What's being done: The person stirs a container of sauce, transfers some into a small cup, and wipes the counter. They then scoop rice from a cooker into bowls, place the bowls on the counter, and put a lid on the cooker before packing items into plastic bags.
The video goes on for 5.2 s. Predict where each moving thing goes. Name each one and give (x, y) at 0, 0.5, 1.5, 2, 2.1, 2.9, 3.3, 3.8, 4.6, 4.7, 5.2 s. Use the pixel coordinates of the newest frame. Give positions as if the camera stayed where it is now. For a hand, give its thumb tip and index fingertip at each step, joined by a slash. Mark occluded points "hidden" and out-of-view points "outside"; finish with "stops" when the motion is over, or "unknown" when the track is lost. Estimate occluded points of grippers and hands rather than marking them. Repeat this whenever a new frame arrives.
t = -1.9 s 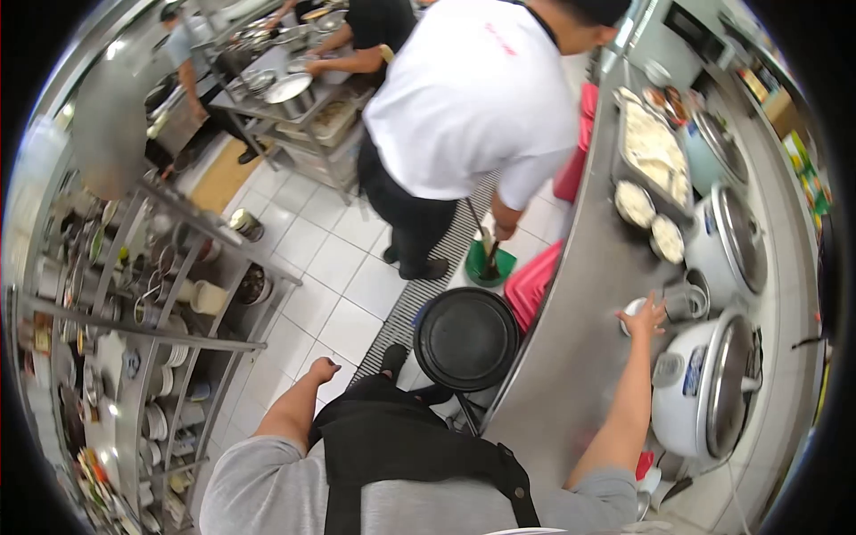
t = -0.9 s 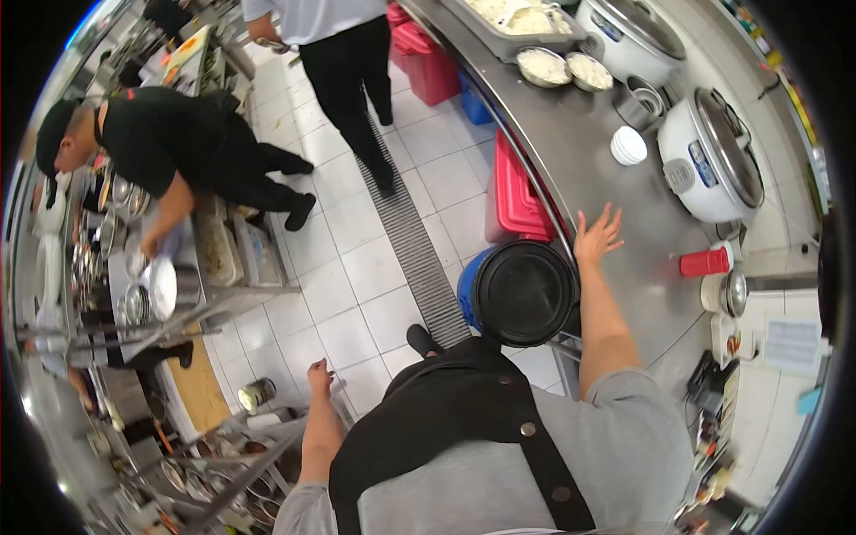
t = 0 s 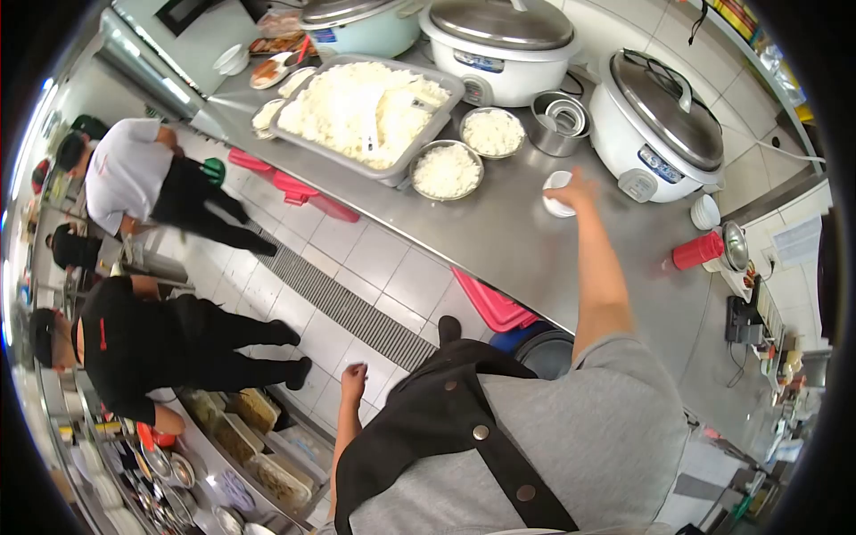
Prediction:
small white bowl: (559, 193) (557, 190) (475, 134) (299, 91) (295, 98) (286, 105) (299, 91) (375, 55) (402, 53) stops
steel rice cooker lid with white handle: (499, 20) (499, 20) (499, 20) outside outside (369, 6) outside stops
white plastic rice paddle: (412, 102) (412, 102) (412, 102) (412, 102) (412, 102) (412, 102) (396, 97) outside (513, 23) (511, 24) (496, 37)
left hand: (367, 365)/(364, 364) (515, 227)/(521, 184) (446, 145)/(484, 100) (304, 90)/(287, 80) (303, 95)/(278, 88) (296, 98)/(261, 102) (311, 89)/(278, 83) (383, 52)/(354, 40) (410, 54)/(389, 40) stops
right hand: (548, 199)/(575, 170) (548, 188)/(575, 180) outside outside outside outside (401, 88)/(403, 88) outside (512, 12)/(512, 14) (508, 15)/(509, 17) (494, 26)/(491, 28)

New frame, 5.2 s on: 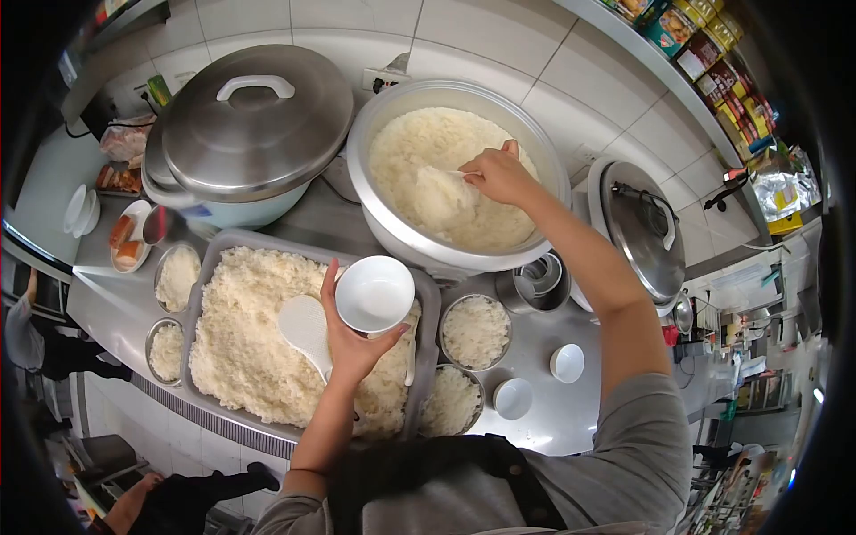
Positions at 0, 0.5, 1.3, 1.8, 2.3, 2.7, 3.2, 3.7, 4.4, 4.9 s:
small white bowl: (374, 294) (388, 255) (455, 146) (440, 169) (439, 181) (424, 184) (373, 229) (332, 238) (401, 182) (426, 187)
white plastic rice paddle: (455, 174) (507, 197) (491, 174) (474, 151) (486, 155) (470, 172) (458, 143) (424, 177) (449, 142) (489, 159)
left hand: (406, 325)/(333, 262) (426, 294)/(346, 210) (485, 188)/(446, 131) (468, 207)/(442, 149) (461, 222)/(433, 143) (446, 216)/(417, 146) (421, 258)/(348, 202) (377, 264)/(301, 218) (429, 208)/(374, 154) (450, 215)/(408, 153)
right hand: (471, 180)/(464, 180) (516, 195)/(512, 198) (569, 125)/(555, 106) (524, 200)/(501, 166) (513, 203)/(503, 173) (508, 235)/(496, 189) (493, 150)/(486, 150) (448, 179)/(447, 179) (489, 180)/(482, 160) (513, 212)/(506, 176)

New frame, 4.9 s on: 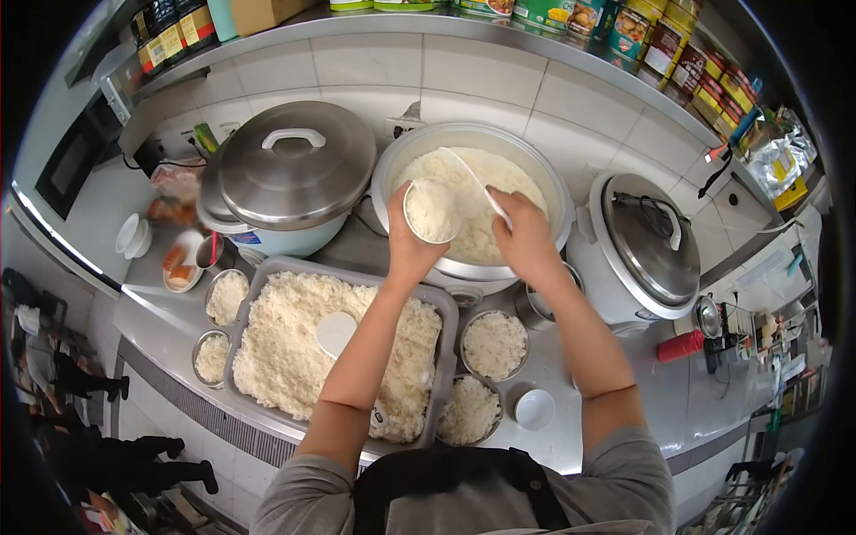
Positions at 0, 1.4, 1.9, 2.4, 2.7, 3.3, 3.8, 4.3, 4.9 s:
small white bowl: (432, 211) (430, 235) (530, 372) (580, 419) stops
small white bowl: (535, 409) (535, 409) (535, 409) (548, 414) (541, 412) (509, 369) (361, 290) (340, 299) (356, 289)
white plastic rice paddle: (476, 182) (466, 250) (597, 363) (623, 421) (626, 424) (608, 300) (497, 144) (497, 160) (513, 189)
left hand: (451, 232)/(410, 184) (449, 260)/(415, 206) (544, 408)/(540, 340) (541, 441)/(567, 387) (530, 434)/(557, 394) (521, 411)/(495, 314) (385, 307)/(324, 264) (367, 314)/(301, 276) (379, 305)/(314, 267)
right hand: (495, 220)/(487, 193) (501, 286)/(494, 261) (580, 375)/(560, 361) (603, 423)/(597, 412) (609, 425)/(605, 416) (612, 329)/(617, 318) (513, 144)/(513, 145) (510, 158)/(514, 164) (511, 189)/(514, 188)

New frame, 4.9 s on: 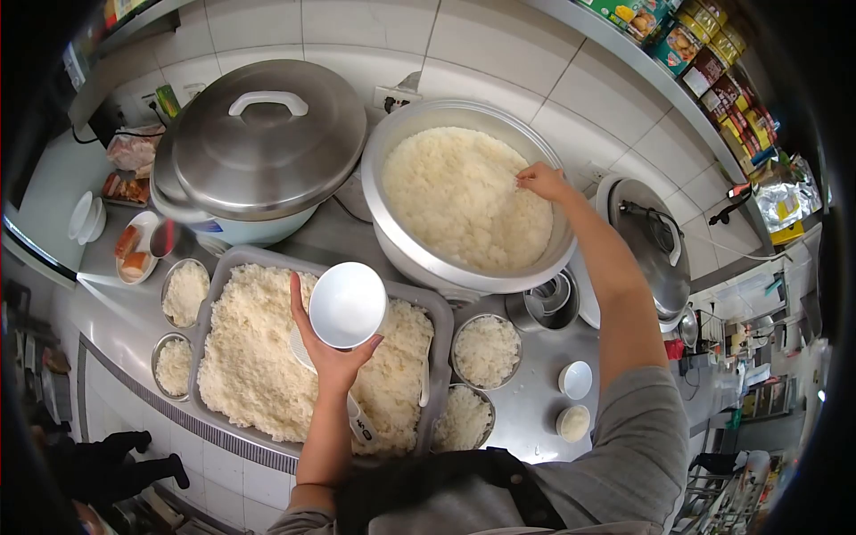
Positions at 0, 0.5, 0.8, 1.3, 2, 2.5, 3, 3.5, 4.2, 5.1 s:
small white bowl: (348, 305) (425, 196) (483, 167) (473, 165) (476, 177) (487, 200) (481, 199) (485, 205) (474, 209) (467, 212)
white plastic rice paddle: (518, 182) (518, 165) (523, 163) (515, 135) (508, 189) (518, 179) (538, 194) (541, 182) (503, 198) (496, 204)
left hand: (382, 333)/(294, 277) (443, 230)/(395, 160) (496, 201)/(452, 136) (502, 189)/(433, 136) (502, 201)/(435, 145) (490, 231)/(463, 145) (490, 234)/(457, 143) (496, 239)/(458, 145) (483, 236)/(450, 142) (483, 241)/(446, 159)
right hand: (516, 183)/(518, 181) (526, 171)/(531, 176) (530, 158)/(535, 161) (550, 158)/(543, 150) (494, 246)/(515, 198) (540, 227)/(533, 189) (561, 248)/(557, 207) (558, 227)/(554, 190) (533, 244)/(521, 212) (527, 249)/(516, 214)

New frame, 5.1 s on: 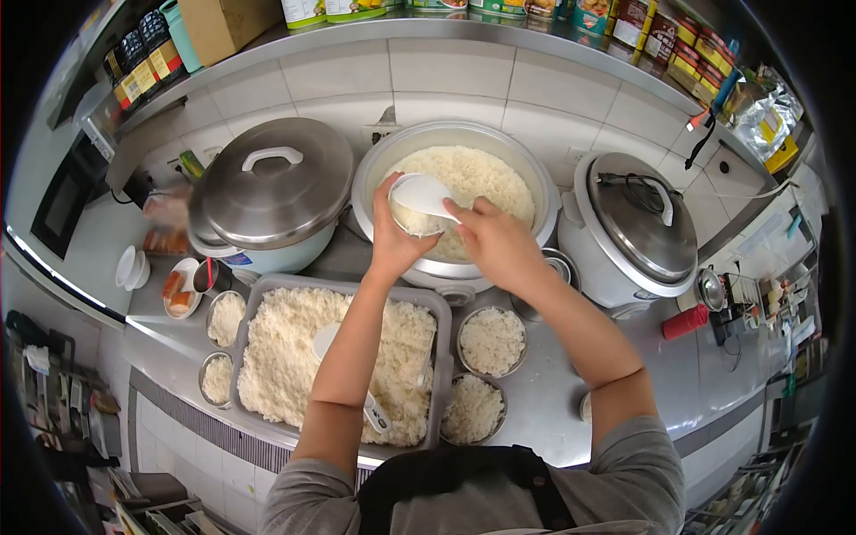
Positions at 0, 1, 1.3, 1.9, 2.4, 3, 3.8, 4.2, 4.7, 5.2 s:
small white bowl: (419, 210) (424, 250) (429, 255) (427, 247) (395, 238) (371, 253) (364, 272) (383, 225) (408, 192) (413, 205)
white plastic rice paddle: (429, 197) (445, 229) (440, 237) (443, 224) (422, 241) (446, 180) (446, 233) (456, 188) (421, 186) (450, 176)
left hand: (441, 232)/(393, 173) (428, 267)/(403, 197) (426, 271)/(406, 206) (437, 279)/(394, 192) (426, 262)/(351, 202) (406, 272)/(318, 227) (397, 290)/(311, 252) (410, 244)/(327, 198) (443, 206)/(362, 175) (439, 226)/(359, 171)
right hand: (465, 227)/(450, 201) (498, 255)/(468, 236) (499, 250)/(464, 242) (490, 257)/(467, 234) (470, 270)/(447, 246) (481, 194)/(470, 188) (460, 232)/(462, 228) (475, 187)/(479, 189) (450, 246)/(440, 201) (476, 209)/(462, 180)

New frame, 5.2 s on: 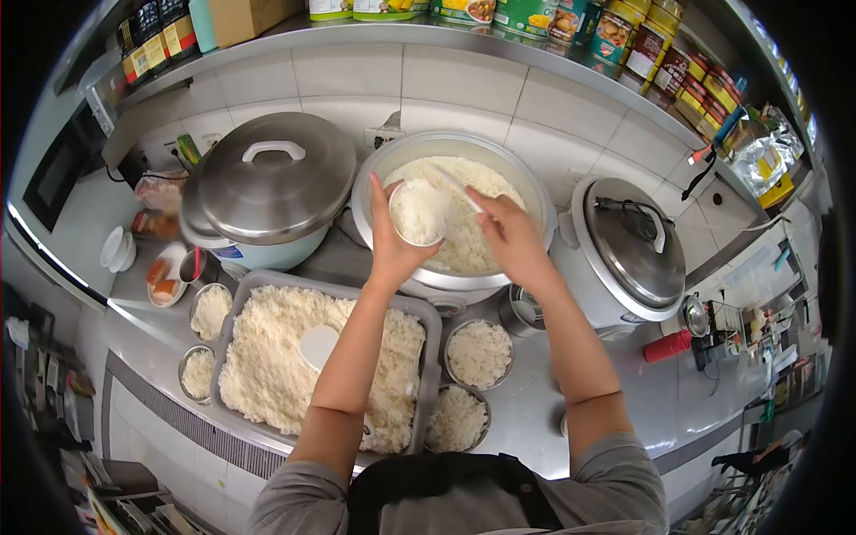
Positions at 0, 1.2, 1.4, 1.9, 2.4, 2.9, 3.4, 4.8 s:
small white bowl: (419, 214) (419, 228) (421, 231) (429, 267) (472, 359) (529, 400) (542, 413) (493, 365)
small white bowl: (575, 380) (575, 380) (575, 380) (575, 380) (575, 380) (575, 380) (574, 378) (387, 323)
white plastic rice paddle: (459, 189) (482, 206) (439, 231) (467, 271) (524, 351) (564, 417) (585, 359) (449, 147)
left hand: (441, 237)/(368, 174) (447, 254)/(373, 189) (448, 251)/(377, 197) (460, 291)/(379, 234) (491, 388)/(440, 307) (540, 428)/(521, 363) (545, 434)/(529, 385) (413, 351)/(353, 288)
right hand: (482, 224)/(470, 194) (487, 257)/(483, 225) (451, 273)/(453, 240) (461, 324)/(476, 281) (538, 403)/(537, 366) (587, 440)/(578, 420) (589, 379)/(592, 369) (467, 141)/(467, 141)

